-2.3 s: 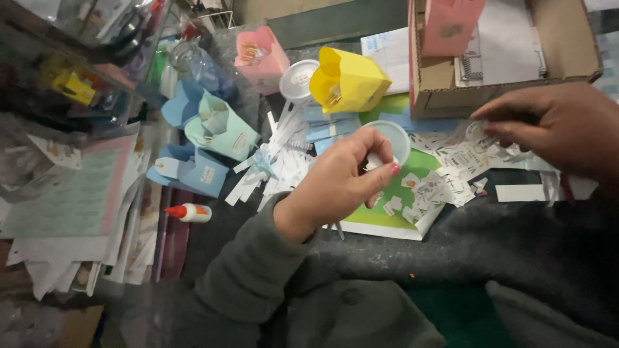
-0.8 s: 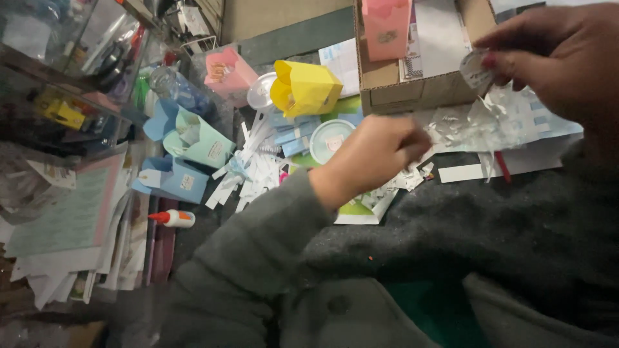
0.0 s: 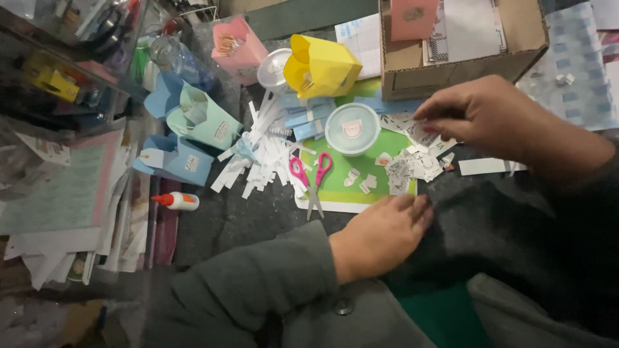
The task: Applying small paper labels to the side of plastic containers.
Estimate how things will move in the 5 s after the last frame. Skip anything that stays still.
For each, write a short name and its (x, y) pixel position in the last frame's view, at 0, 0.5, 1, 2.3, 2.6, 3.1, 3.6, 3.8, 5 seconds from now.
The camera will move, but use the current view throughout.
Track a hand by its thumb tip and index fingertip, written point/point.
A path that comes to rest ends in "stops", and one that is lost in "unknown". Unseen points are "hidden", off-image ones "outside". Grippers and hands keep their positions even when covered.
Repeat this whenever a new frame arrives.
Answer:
round white printed sticker: (404, 123) (391, 112) stops
left hand: (414, 238)/(427, 209) (401, 214)/(420, 200) (394, 188)/(395, 161) (387, 178)/(398, 168) (387, 178)/(397, 169) (386, 177)/(395, 144) (405, 218)/(407, 211) (399, 206)/(393, 204) (401, 210)/(398, 204)
right hand: (428, 130)/(420, 117) (429, 136)/(420, 124) (419, 138)/(408, 129) (429, 153)/(416, 140) (409, 189)/(386, 176) (435, 186)/(402, 159) (543, 84)/(549, 72) (457, 140)/(455, 129) (424, 163)/(406, 134)

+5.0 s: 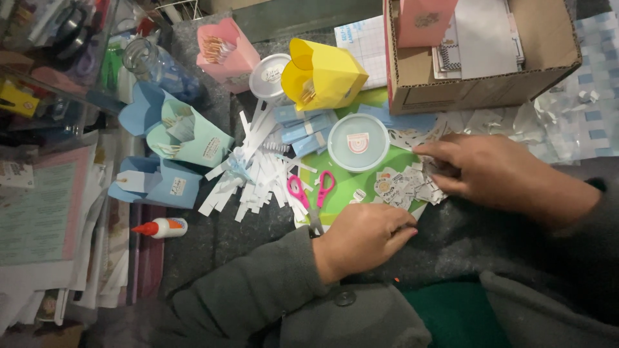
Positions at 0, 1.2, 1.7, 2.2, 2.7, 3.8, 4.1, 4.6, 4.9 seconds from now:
left hand: (414, 235)/(410, 228) (407, 219)/(406, 207) (398, 208)/(400, 209) (396, 209)/(402, 214) (409, 221)/(422, 209) (416, 253)/(428, 243) (418, 254)/(429, 243) (408, 255)/(426, 250) (400, 253)/(424, 254)
right hand: (436, 182)/(416, 150) (414, 214)/(407, 211) (418, 228)/(407, 205) (433, 237)/(400, 217) (525, 138)/(526, 150) (473, 194)/(468, 180) (455, 195)/(451, 182) (563, 126)/(571, 120) (568, 106)/(572, 104)

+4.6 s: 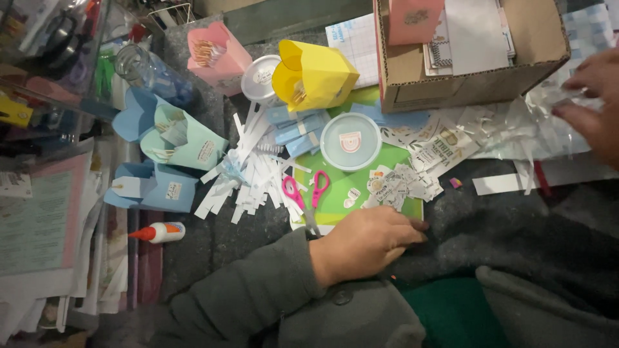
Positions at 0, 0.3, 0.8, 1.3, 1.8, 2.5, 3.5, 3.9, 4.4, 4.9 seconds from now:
left hand: (403, 250)/(420, 245) (395, 249)/(419, 249) (400, 235)/(408, 227) (400, 264)/(407, 218) (383, 232)/(381, 228) (409, 243)/(416, 227) (407, 247)/(414, 233) (409, 243)/(413, 228) (411, 252)/(417, 243) (411, 259)/(416, 248)
right hand: (554, 118)/(561, 112) (556, 98)/(560, 97) (476, 263)/(457, 221) (486, 246)/(465, 199) (417, 181)/(419, 170) (403, 174)/(402, 157) (413, 172)/(397, 148) (417, 158)/(408, 147) (428, 148)/(414, 135) (405, 170)/(421, 156)

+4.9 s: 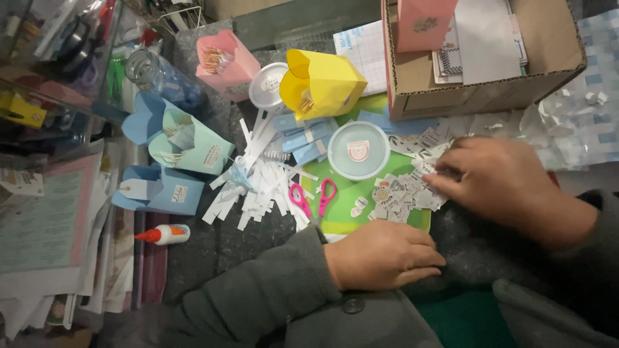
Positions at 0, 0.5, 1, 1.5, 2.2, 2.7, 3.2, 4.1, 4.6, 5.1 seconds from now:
small white label with black text: hidden hidden (422, 175) (420, 181) (409, 185) (424, 189) (420, 213) (413, 211) (412, 207) (411, 203)
left hand: (433, 279)/(439, 267) (434, 279)/(439, 267) (434, 279)/(439, 267) (435, 265)/(439, 254) (398, 194)/(406, 202) (420, 227)/(404, 229) (418, 228)/(413, 220) (411, 221)/(412, 224) (409, 214)/(416, 221) (406, 211)/(410, 213)
right hand: (427, 183)/(444, 168) (423, 187)/(440, 168) (423, 186)/(436, 170) (422, 193)/(431, 182) (446, 198)/(431, 170) (442, 202)/(438, 193) (433, 231)/(416, 213) (428, 228)/(422, 220) (430, 216)/(413, 207) (424, 213)/(411, 196)

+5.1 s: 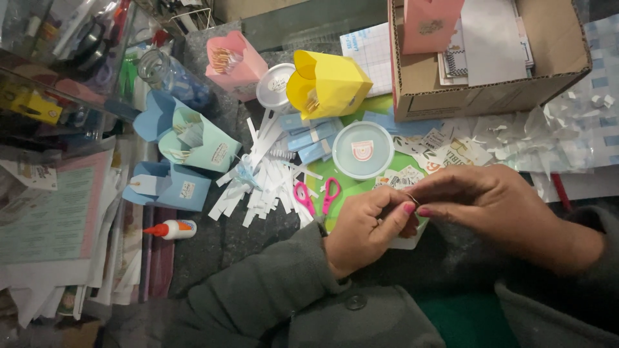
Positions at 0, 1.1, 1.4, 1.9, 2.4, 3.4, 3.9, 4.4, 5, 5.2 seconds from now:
right hand: (426, 211)/(413, 195) (428, 215)/(410, 180) (433, 216)/(410, 178) (426, 216)/(409, 180) (427, 217)/(408, 180) (425, 218)/(407, 184) (426, 217)/(408, 183) (428, 213)/(411, 185) (428, 212)/(409, 182) (427, 211)/(408, 181)

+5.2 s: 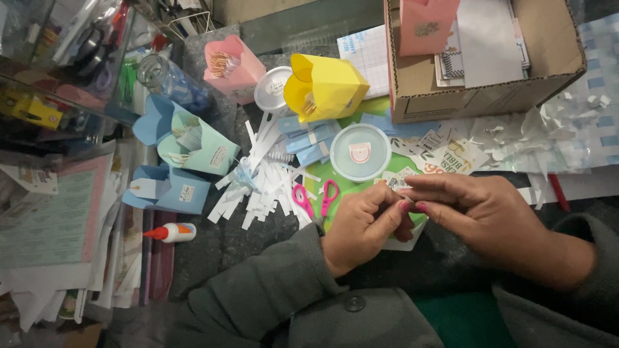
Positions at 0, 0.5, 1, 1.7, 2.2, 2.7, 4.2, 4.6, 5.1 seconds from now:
clear plastic container with light blue lid: (360, 153) (360, 153) (360, 153) (360, 153) (360, 153) (360, 153) (394, 149) (400, 144) (391, 159)
small white label with black text: (406, 197) (407, 200) (417, 207) (416, 207) (418, 204) (430, 202) (444, 87) (459, 88) (440, 114)
left hand: (403, 207)/(404, 215) (404, 212)/(406, 215) (412, 219)/(409, 218) (406, 219)/(408, 222) (401, 210)/(405, 217) (411, 213)/(411, 222) (373, 162)/(373, 143) (378, 167)/(372, 129) (390, 190)/(375, 122)
right hand: (425, 211)/(406, 181) (421, 211)/(408, 187) (430, 206)/(420, 191) (462, 176)/(466, 161) (460, 235)/(434, 212) (468, 237)/(447, 216) (441, 171)/(439, 102) (442, 183)/(451, 106) (440, 205)/(437, 130)

